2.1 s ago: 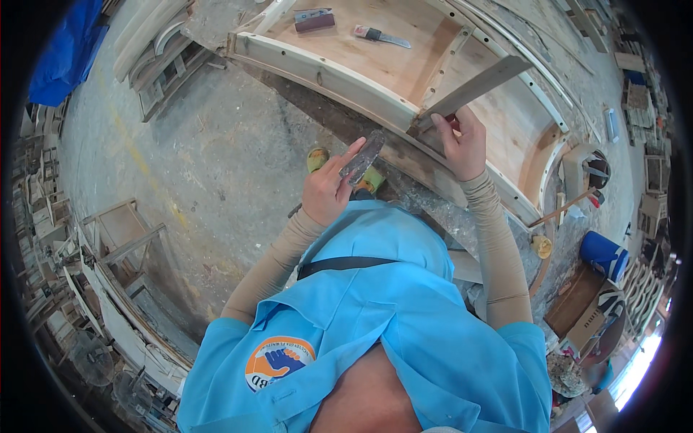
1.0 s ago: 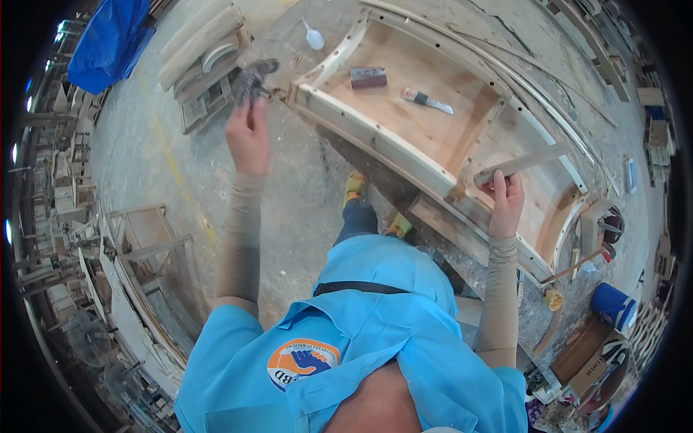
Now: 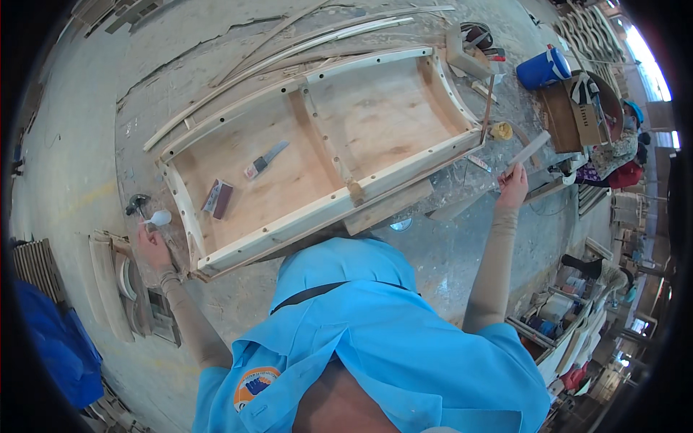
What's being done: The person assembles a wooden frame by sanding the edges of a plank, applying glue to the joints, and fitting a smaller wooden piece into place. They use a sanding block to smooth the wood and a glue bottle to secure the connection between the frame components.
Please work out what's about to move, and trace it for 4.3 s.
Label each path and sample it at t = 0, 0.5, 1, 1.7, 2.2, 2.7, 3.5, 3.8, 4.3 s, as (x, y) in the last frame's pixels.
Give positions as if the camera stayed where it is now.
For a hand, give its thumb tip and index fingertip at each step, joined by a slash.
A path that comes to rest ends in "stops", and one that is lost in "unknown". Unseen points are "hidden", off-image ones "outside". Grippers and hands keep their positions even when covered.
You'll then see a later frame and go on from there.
metal try square: (525, 154) (482, 147) stops
white plastic glue bottle: (160, 218) (151, 219) (176, 261) (259, 262) (269, 248) (162, 236) (170, 231) stops
folded maroon sandpaper: (218, 199) (218, 199) (218, 199) (218, 199) (218, 199) (218, 199) (218, 199) (221, 195) (296, 183)
left hand: (154, 232)/(141, 217) (158, 215)/(149, 214) (181, 253)/(166, 244) (265, 256)/(242, 247) (274, 241)/(253, 232) (170, 229)/(158, 227) (186, 214)/(180, 206) (225, 194)/(212, 175) (307, 187)/(302, 174)
right hand: (517, 163)/(510, 157) (489, 151)/(489, 147) (394, 184)/(390, 155) (353, 189)/(346, 177) (383, 160)/(378, 158) (387, 154)/(383, 158) (391, 147)/(388, 150) stops

